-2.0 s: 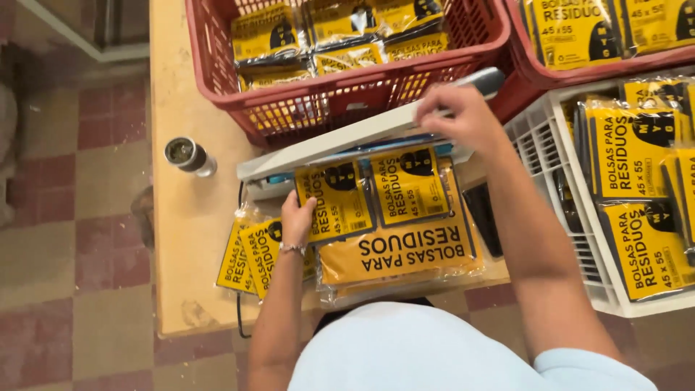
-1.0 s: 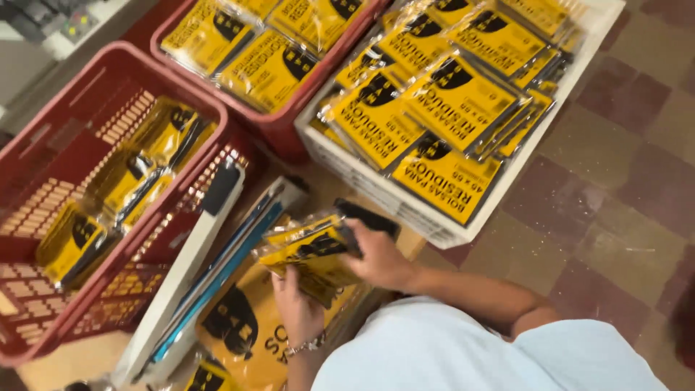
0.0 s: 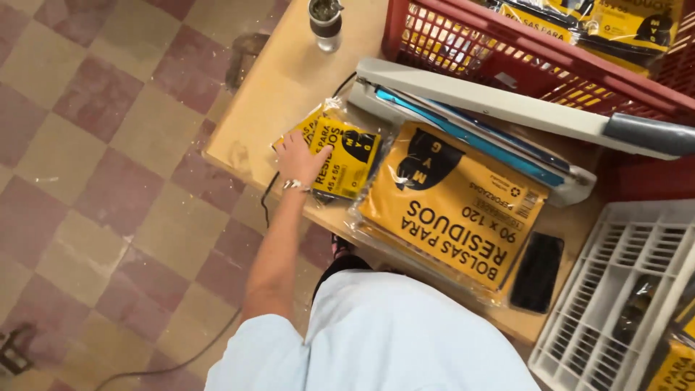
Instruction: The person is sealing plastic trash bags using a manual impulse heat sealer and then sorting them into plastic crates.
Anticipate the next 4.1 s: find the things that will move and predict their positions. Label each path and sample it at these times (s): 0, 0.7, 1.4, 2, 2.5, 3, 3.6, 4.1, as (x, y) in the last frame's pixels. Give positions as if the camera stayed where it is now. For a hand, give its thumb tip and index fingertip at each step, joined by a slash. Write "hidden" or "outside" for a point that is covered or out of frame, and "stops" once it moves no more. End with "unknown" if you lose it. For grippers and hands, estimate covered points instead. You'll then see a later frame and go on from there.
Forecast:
small yellow trash bag pack: (342, 157) (326, 153) (364, 171) (427, 211) (403, 179) (405, 154) stops
small yellow trash bag pack: hidden hidden (373, 164) (442, 223) (476, 208) (476, 189) (484, 186) (489, 182)
left hand: (333, 146)/(303, 138) (328, 115)/(322, 115) (338, 167)/(338, 163) (426, 163)/(428, 167) (393, 139)/(385, 124) (393, 114)/(382, 110) stops
right hand: (594, 266)/(602, 225) (300, 215)/(297, 195) (385, 194)/(404, 138) (492, 207)/(479, 210) (532, 187)/(533, 186) (534, 173)/(542, 174) (440, 186)/(470, 156) (465, 175)/(487, 152)

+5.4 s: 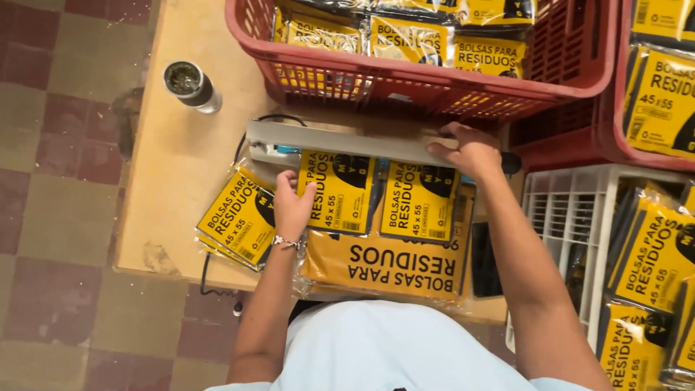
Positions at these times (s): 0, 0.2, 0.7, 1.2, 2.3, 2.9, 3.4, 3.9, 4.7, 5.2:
white heat sealer lever with dark grip: (380, 147) (381, 146) (384, 147) (385, 149) (422, 145) stops
small yellow trash bag pack: (338, 192) (336, 192) (335, 191) (335, 191) (385, 209) (620, 305) outside hidden hidden hidden
small yellow trash bag pack: (420, 201) (420, 201) (420, 201) (420, 201) (392, 210) (609, 312) outside hidden hidden hidden
small yellow trash bag pack: (241, 216) (241, 216) (241, 216) (241, 216) (241, 216) (241, 216) (241, 216) (241, 216) (265, 225) (347, 242)
small yellow trash bag pack: hidden hidden hidden hidden hidden hidden hidden hidden (259, 237) (361, 246)
left hand: (320, 184)/(299, 175) (319, 185)/(303, 177) (318, 187)/(309, 180) (315, 189)/(308, 180) (355, 210)/(348, 194) (528, 283)/(535, 263) (411, 257)/(409, 242) (243, 238)/(231, 229) (247, 223)/(238, 217) (318, 215)/(323, 213)
right hand: (430, 146)/(444, 132) (430, 145)/(444, 132) (429, 147)/(444, 131) (427, 147)/(442, 129) (410, 225)/(410, 215) (656, 344)/(673, 315) outside unknown

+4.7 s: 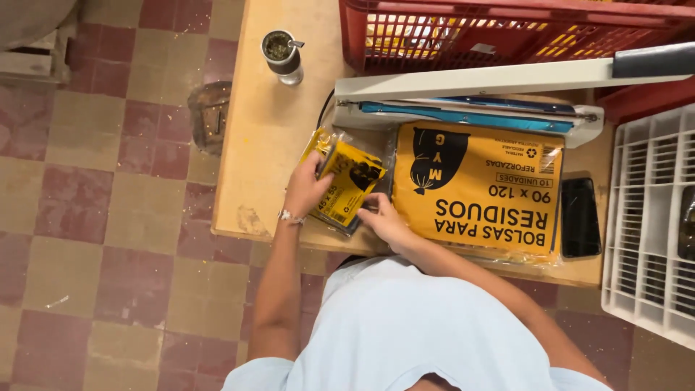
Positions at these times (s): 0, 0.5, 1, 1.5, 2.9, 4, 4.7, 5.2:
white heat sealer lever with dark grip: (516, 76) (516, 76) (516, 76) (516, 76) (463, 99) (467, 98) (472, 101) (515, 79)
small yellow trash bag pack: (347, 182) (437, 187) (424, 152) (417, 149) (421, 149) (420, 148) (421, 149) (467, 169)
small yellow trash bag pack: (343, 192) (446, 190) (490, 160) (505, 156) (501, 156) (501, 156) (501, 156) (510, 155)
left hand: (334, 177)/(326, 172) (406, 163)/(409, 162) (401, 123)/(395, 121) (392, 120)/(385, 119) (390, 122)/(378, 123) (404, 134)/(386, 135) (404, 140)/(393, 137) (437, 156)/(445, 148)
right hand: (357, 211)/(365, 199) (478, 182)/(480, 184) (541, 144)/(543, 138) (471, 171)/(484, 139) (518, 86)/(531, 86) (517, 86)/(531, 85) (531, 87)/(542, 81) (526, 158)/(545, 142)

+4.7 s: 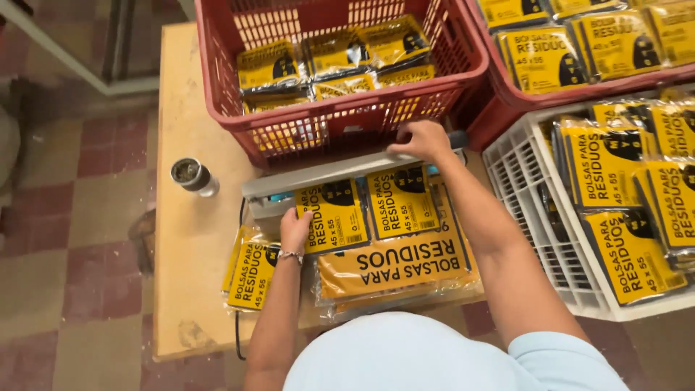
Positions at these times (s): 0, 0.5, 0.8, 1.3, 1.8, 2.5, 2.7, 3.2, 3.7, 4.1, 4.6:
white heat sealer lever with dark grip: (354, 167) (370, 145) stops
small yellow trash bag pack: (331, 215) (360, 222) (368, 212) (478, 217) (633, 219) (644, 234) stops
small yellow trash bag pack: (401, 202) (408, 198) (374, 215) (475, 195) (616, 231) hidden hidden hidden hidden hidden hidden
small yellow trash bag pack: (255, 275) (255, 275) (255, 275) (255, 275) (255, 275) (255, 275) (255, 275) (281, 269) (276, 270) (284, 263) (377, 251)
small yellow trash bag pack: hidden hidden hidden hidden hidden hidden hidden hidden hidden (286, 270) (390, 251)
left hand: (315, 212)/(307, 212) (335, 219)/(340, 211) (355, 207)/(337, 201) (440, 216)/(437, 211) (602, 229)/(584, 220) (609, 262)/(627, 234) (495, 244)/(489, 220) (272, 255)/(242, 255) (266, 242)/(257, 247) (261, 268)/(264, 267) (343, 215)/(346, 220)
right hand: (391, 146)/(399, 139) (419, 197)/(430, 180) (399, 213)/(398, 203) (496, 236)/(502, 224) (645, 214)/(653, 197) (643, 217)/(658, 190) unknown

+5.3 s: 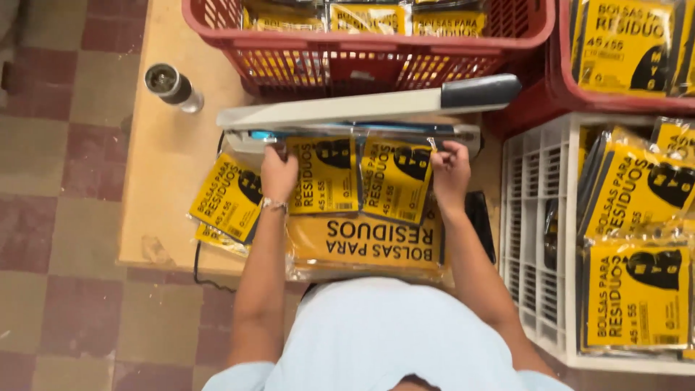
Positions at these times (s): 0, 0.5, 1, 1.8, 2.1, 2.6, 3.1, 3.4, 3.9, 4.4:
white heat sealer lever with dark grip: (367, 106) (367, 106) (367, 106) (367, 106) (356, 113) (346, 121) stops
small yellow trash bag pack: (323, 175) (318, 167) (311, 164) (306, 165) (306, 165) (306, 165) (306, 165) (306, 165) (316, 170) (318, 172)
small yellow trash bag pack: (396, 180) (396, 172) (392, 170) (392, 165) (392, 171) stops
left hand: (293, 157)/(285, 149) (288, 146)/(276, 142) (280, 149)/(276, 147) (384, 191)/(377, 161) (402, 222)/(407, 179) (400, 215)/(411, 176) (393, 209)/(389, 181) (288, 173)/(264, 162) (297, 161)/(291, 159) (248, 155)/(282, 160)
right hand: (434, 156)/(444, 145) (428, 148)/(445, 133) (359, 175)/(374, 142) (384, 118)/(382, 99) (392, 96)/(418, 103) (394, 110)/(406, 108) (379, 115)/(402, 109) (380, 118)/(403, 109) (377, 120)/(400, 110) (382, 118)/(405, 112)

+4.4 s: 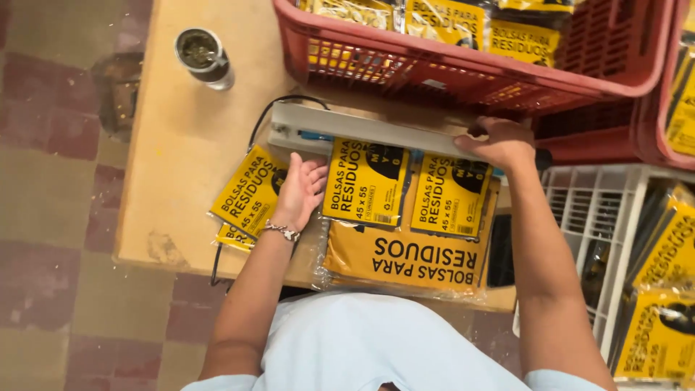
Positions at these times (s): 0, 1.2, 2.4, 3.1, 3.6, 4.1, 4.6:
white heat sealer lever with dark grip: (408, 136) (456, 138) stops
small yellow trash bag pack: (366, 182) (368, 198) outside hidden hidden hidden hidden
small yellow trash bag pack: (450, 195) (448, 197) outside hidden hidden hidden hidden
small yellow trash bag pack: (252, 192) (252, 192) hidden (262, 184) (284, 190) (290, 226) (324, 244)
small yellow trash bag pack: (241, 228) (241, 228) (241, 228) (241, 228) (286, 221) (289, 244) (322, 255)
left hand: (293, 155)/(322, 161) (346, 195)/(351, 187) (552, 295)/(559, 280) (289, 217)/(275, 213) (266, 188)/(244, 168) (277, 203)/(264, 206) (303, 298)/(296, 290)
right hand: (455, 141)/(471, 134) (457, 190)/(494, 190) outside unknown

